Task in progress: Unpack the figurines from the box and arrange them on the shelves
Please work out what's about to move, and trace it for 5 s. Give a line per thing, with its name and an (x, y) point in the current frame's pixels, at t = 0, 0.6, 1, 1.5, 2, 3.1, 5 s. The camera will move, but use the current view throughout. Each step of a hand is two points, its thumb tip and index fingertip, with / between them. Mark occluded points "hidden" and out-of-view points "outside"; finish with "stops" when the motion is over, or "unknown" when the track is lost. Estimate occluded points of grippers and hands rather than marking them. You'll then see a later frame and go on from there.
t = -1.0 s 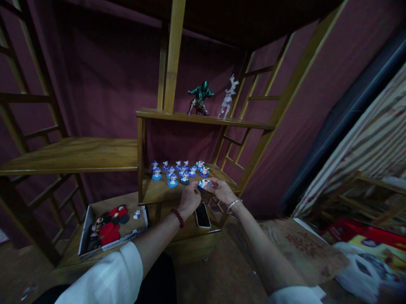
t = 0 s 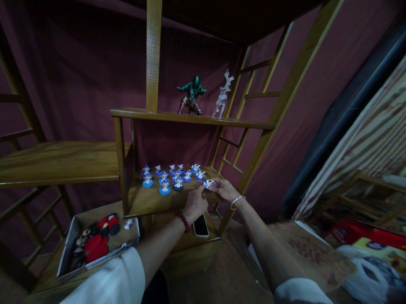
left hand: (204, 197)/(209, 187) (204, 197)/(210, 189) (204, 197)/(210, 190) (203, 196)/(208, 189) (201, 200)/(206, 194) (161, 233)/(169, 231) (86, 252)/(92, 249)
right hand: (206, 188)/(208, 184) (208, 189)/(209, 185) (208, 190)/(208, 184) (208, 189)/(208, 184) (211, 189)/(213, 180) (166, 232)/(165, 229) (114, 241)/(109, 241)

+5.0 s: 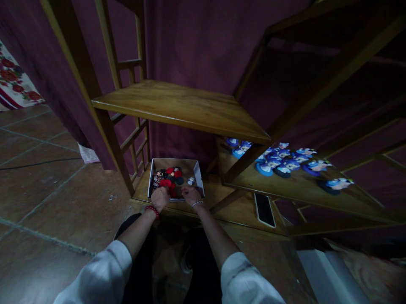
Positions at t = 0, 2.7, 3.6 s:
right hand: (184, 193)/(180, 191) (192, 183)/(190, 182) unknown

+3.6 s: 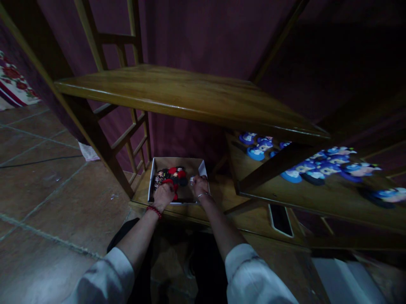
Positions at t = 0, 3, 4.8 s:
round black figurine base: (183, 182) (188, 191) (189, 193)
left hand: (172, 190)/(173, 190) (181, 190)/(185, 188) (180, 194)/(185, 192)

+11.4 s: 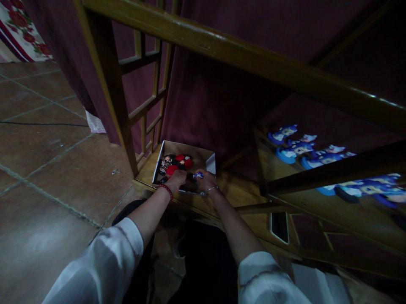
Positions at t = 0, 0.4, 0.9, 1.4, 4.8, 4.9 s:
left hand: (187, 179)/(190, 175) (190, 179)/(193, 175) (190, 178)/(191, 174) (189, 178)/(189, 177) (193, 180)/(191, 174) (195, 183)/(193, 176)

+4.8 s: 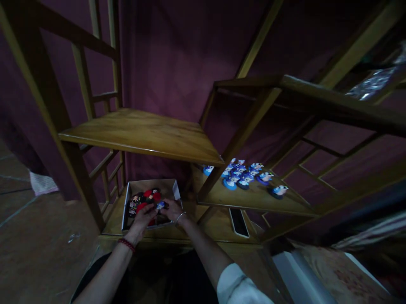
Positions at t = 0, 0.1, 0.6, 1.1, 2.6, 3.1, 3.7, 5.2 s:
small purple and white figurine: (161, 205) (160, 205) (170, 223) (193, 238) (279, 216) (277, 201) (268, 190) (267, 186)
round black figurine base: (159, 210) (159, 211) (169, 229) (191, 245) (274, 223) (275, 208) (267, 195) (266, 191)
left hand: (158, 210)/(156, 205) (160, 211)/(157, 206) (173, 231)/(169, 225) (198, 251)/(193, 241) (280, 228)/(282, 224) (279, 216)/(285, 212) (277, 208)/(286, 210) (279, 207)/(293, 208)
right hand: (160, 211)/(158, 205) (160, 214)/(158, 206) (170, 233)/(169, 228) (193, 250)/(191, 244) (283, 227)/(272, 218) (278, 207)/(273, 202) (269, 196)/(265, 187) (274, 205)/(266, 194)

